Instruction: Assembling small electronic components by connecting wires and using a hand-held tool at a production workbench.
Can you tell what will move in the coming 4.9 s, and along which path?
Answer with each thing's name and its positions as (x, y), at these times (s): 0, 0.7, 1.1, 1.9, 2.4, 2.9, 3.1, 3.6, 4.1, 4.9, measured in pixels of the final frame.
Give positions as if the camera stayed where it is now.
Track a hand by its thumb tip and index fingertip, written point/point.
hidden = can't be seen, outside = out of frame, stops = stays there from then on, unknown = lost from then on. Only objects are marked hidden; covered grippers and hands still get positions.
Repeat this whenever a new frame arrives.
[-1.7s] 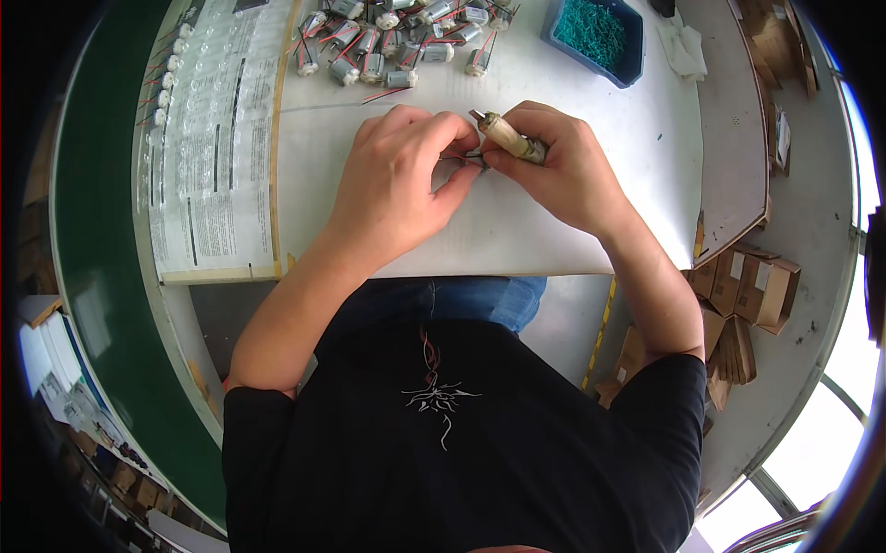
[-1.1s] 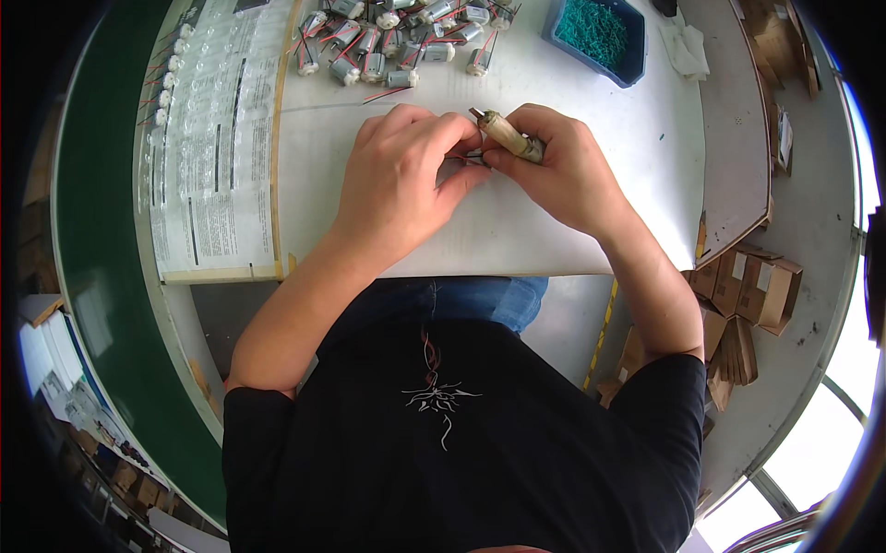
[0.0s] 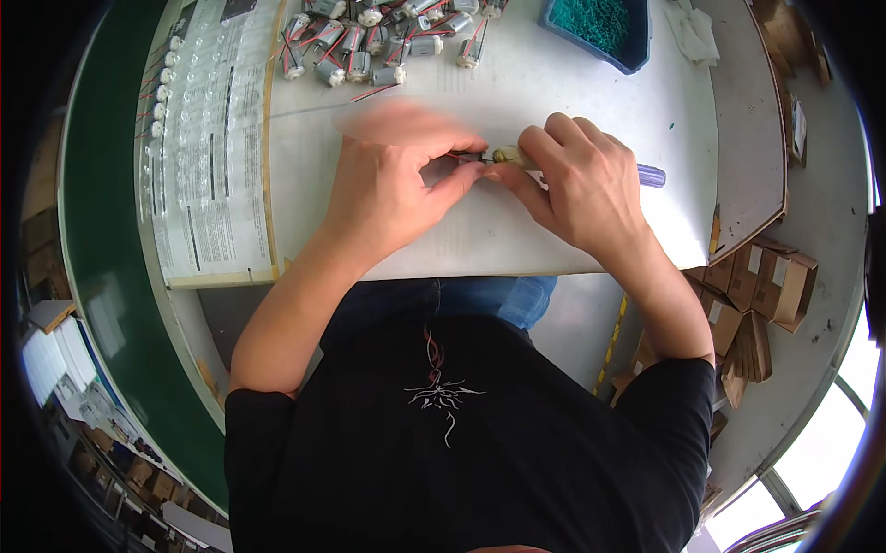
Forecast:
tape-wrapped tool with purple handle: (568, 165) (567, 172) (562, 170) (556, 161) (567, 171) (581, 141) (621, 35) (616, 18) (618, 83) (592, 138)
small wired motor: (468, 158) (467, 159) (466, 158) (457, 165) (151, 161) (154, 150) stops
small wired motor: (330, 71) (330, 71) (330, 71) (330, 71) (330, 71) (330, 71) (327, 74) (334, 108) (435, 145) (459, 156)
small green plastic clip: hidden hidden hidden hidden hidden hidden hidden hidden (557, 77) (498, 130)
left hand: (469, 170)/(472, 149) (460, 168)/(469, 147) (460, 169)/(471, 146) (449, 175)/(453, 150) (146, 165)/(141, 147) (203, 137)/(200, 110) (300, 100)/(315, 74) (323, 111)/(325, 88) (450, 170)/(453, 144) (490, 150)/(490, 142)
right hand: (494, 168)/(536, 162) (496, 173)/(539, 165) (487, 168)/(539, 170) (494, 157)/(538, 166) (506, 156)/(542, 166) (533, 136)/(558, 125) (600, 24)/(610, 19) (584, 14)/(606, 17) (556, 61)/(558, 44) (504, 121)/(515, 89)

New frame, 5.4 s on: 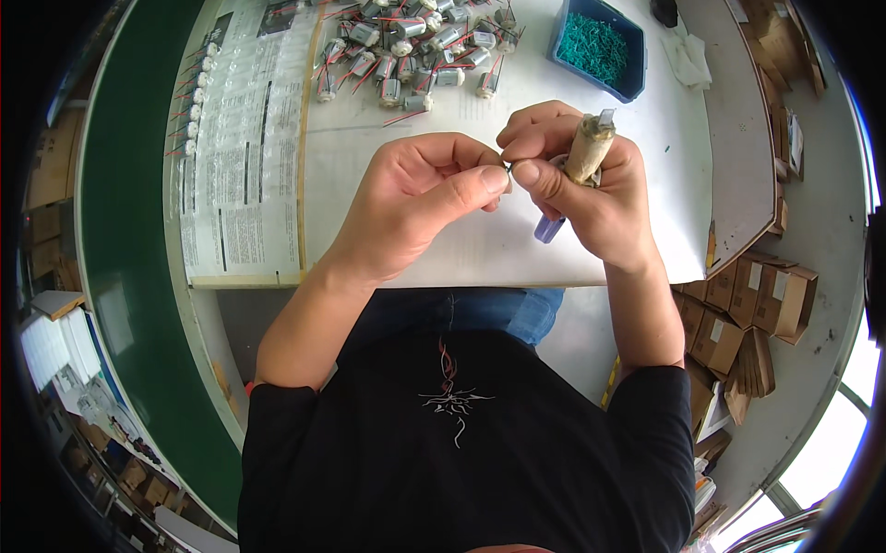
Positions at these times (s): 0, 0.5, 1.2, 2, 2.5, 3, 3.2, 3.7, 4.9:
tape-wrapped tool with purple handle: (580, 169) (567, 155) (522, 169) (540, 181) (558, 199) (555, 199) (555, 197) (558, 201) (569, 190)
small wired motor: (501, 185) (478, 193) (473, 190) (470, 192) (469, 191) (465, 192) (463, 193) (465, 194) (475, 191)
small green plastic clip: (508, 166) (516, 167) (482, 183) (486, 192) hidden hidden hidden hidden (488, 195)
left hand: (491, 181)/(503, 179) (472, 199)/(476, 176) (473, 201)/(470, 173) (478, 198)/(476, 186) (475, 198)/(479, 185) (475, 200)/(479, 186) (477, 199)/(480, 185) (479, 200)/(482, 186) (478, 206)/(484, 166)
right hand: (510, 172)/(510, 149) (527, 160)/(527, 157) (495, 185)/(494, 173) (511, 183)/(530, 183) (493, 194)/(531, 199) (488, 200)/(537, 205) (490, 195)/(536, 198) (494, 201)/(536, 202) (512, 178)/(546, 192)

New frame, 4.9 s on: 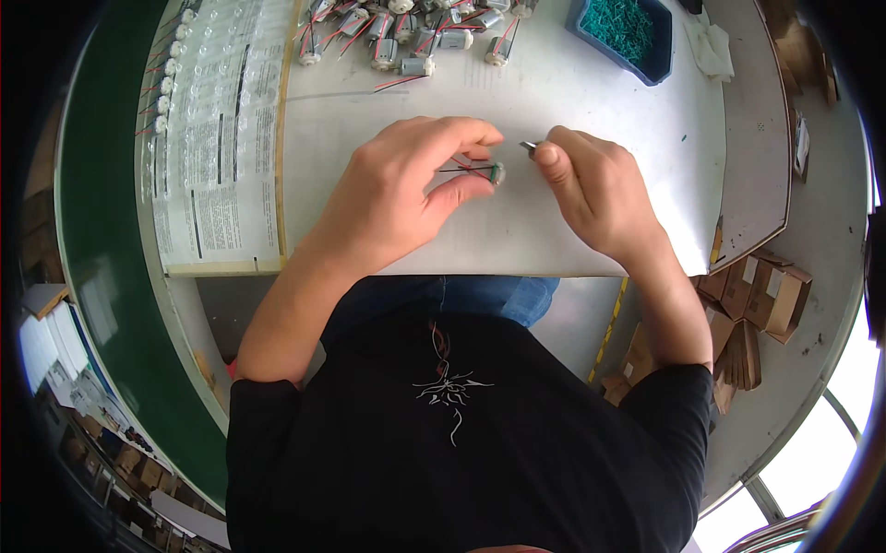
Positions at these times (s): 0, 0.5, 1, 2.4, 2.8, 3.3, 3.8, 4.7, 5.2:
tape-wrapped tool with purple handle: (584, 173) (586, 182) (585, 184) (505, 177) (694, 136) (724, 120) (609, 240) (604, 306) (612, 325)
small wired motor: (486, 173) (504, 228) (507, 240) (450, 164) (474, 161) stops
small green plastic clip: (494, 173) (496, 225) (507, 241) hidden hidden (697, 64) (514, 214) (508, 268) (513, 283)
left hand: (482, 185)/(492, 140) (472, 265)/(483, 168) (484, 281)/(498, 191) (465, 173)/(460, 151) (471, 174)/(466, 155) (468, 162)/(476, 133) (489, 212)/(491, 192) (480, 256)/(500, 248) (494, 271)/(495, 263)
right hand: (522, 155)/(557, 172) (530, 157)/(559, 182) (531, 164)/(559, 174) (484, 184)/(487, 164) (667, 92)/(670, 99) (702, 70)/(698, 74) (512, 224)/(526, 206) (524, 274)/(530, 263) (527, 284)/(538, 282)

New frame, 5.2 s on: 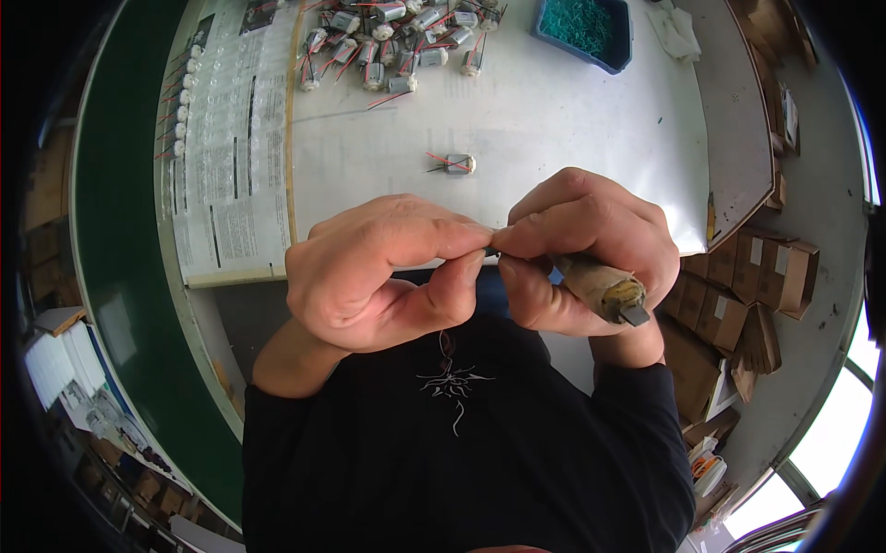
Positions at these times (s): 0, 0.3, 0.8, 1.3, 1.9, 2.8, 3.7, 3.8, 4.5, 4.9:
tape-wrapped tool with purple handle: (588, 279) (582, 277) (579, 313) (578, 289) (563, 220) (489, 220) (541, 240) (542, 238) (510, 134) (502, 130)
small green plastic clip: (491, 250) (490, 248) (483, 251) (477, 253) (447, 226) (419, 202) (469, 233) (471, 234) (462, 153) (458, 156)
left hand: (476, 244)/(471, 231) (477, 243)/(472, 230) (487, 259)/(482, 251) (440, 250)/(448, 225) (478, 213)/(485, 199) (412, 209)/(413, 193) (457, 228)/(448, 219) (460, 232)/(450, 223) (458, 172)/(447, 117) (458, 173)/(445, 115)
right hand: (506, 253)/(511, 244) (507, 247)/(510, 241) (479, 258)/(515, 261) (487, 255)/(505, 250) (470, 237)/(475, 174) (466, 215)/(465, 192) (474, 237)/(478, 224) (475, 239)/(480, 227) (478, 157)/(481, 149) (473, 155)/(477, 144)

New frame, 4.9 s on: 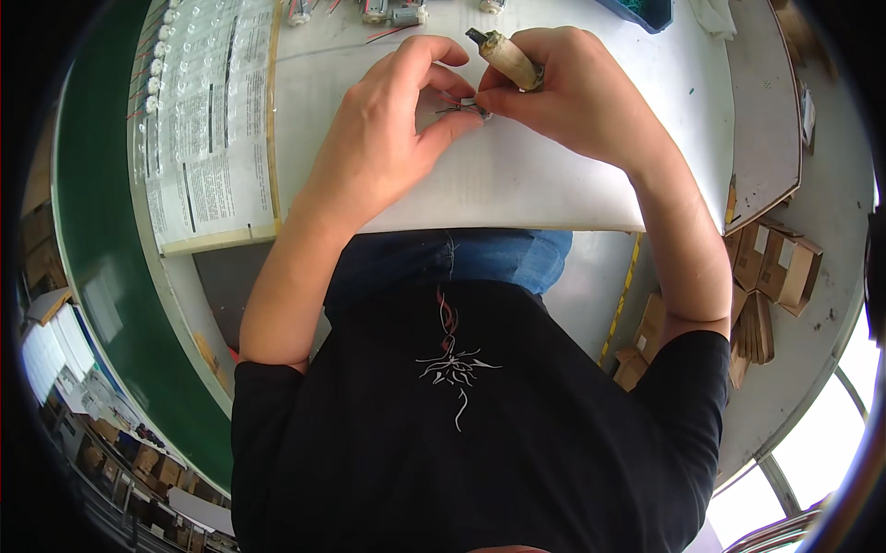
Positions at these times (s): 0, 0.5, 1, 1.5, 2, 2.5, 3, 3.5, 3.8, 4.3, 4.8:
tape-wrapped tool with purple handle: (525, 75) (537, 76) (567, 121) (568, 122) (567, 126) (567, 127) (569, 123) (587, 114) (569, 139) (560, 140) (574, 136)
small wired motor: (473, 109) (467, 103) (471, 108) (469, 109) (472, 111) (471, 110) (473, 107) (508, 157) (466, 115) (466, 119) (364, 92)
small green plastic clip: (472, 101) (471, 100) (482, 106) hidden hidden hidden hidden (489, 167) (470, 122) hidden hidden
left hand: (471, 119)/(461, 52) (476, 117)/(473, 89) (462, 117)/(471, 94) (466, 119)/(473, 95) (471, 120)/(477, 97) (473, 122)/(477, 98) (470, 125)/(478, 95) (482, 203)/(486, 118) (460, 142)/(470, 102) (460, 137)/(467, 108) (376, 110)/(373, 69)
right hand: (490, 100)/(495, 89) (494, 101)/(515, 94) (499, 121)/(540, 118) (485, 115)/(535, 118) (492, 124)/(532, 123) (496, 123)/(533, 122) (499, 108)/(539, 119) (535, 85)/(559, 116) (511, 111)/(544, 126) (480, 128)/(527, 135) (512, 122)/(547, 133)

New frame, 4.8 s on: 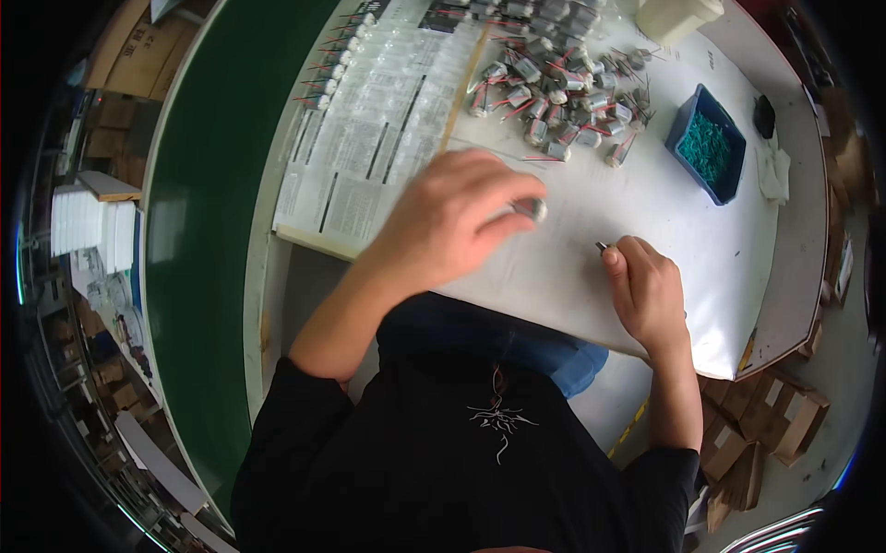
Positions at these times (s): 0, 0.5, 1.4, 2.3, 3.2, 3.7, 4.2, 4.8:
tape-wrapped tool with purple handle: (637, 274) (634, 273) (631, 269) (716, 140) (683, 242) (670, 252) (626, 235) (652, 246)
small wired motor: (529, 209) (323, 178) (302, 120) (316, 118) stops
small wired motor: (556, 151) (556, 151) (556, 151) hidden hidden (601, 248) (577, 242) (591, 250)
small green plastic clip: hidden hidden hidden hidden (632, 220) (615, 225) (583, 241) hidden
left hand: (509, 212)/(522, 182) (336, 206)/(323, 138) (307, 128)/(308, 110) (551, 185)/(564, 169) (610, 237)/(610, 221) (604, 246)/(602, 233) (563, 249)/(570, 233) (590, 256)/(586, 240)
right hand: (597, 252)/(617, 266) (595, 245)/(617, 261) (597, 256)/(622, 262) (700, 138)/(703, 143) (640, 219)/(636, 214) (618, 233)/(626, 226) (595, 245)/(596, 239) (605, 234)/(608, 226)

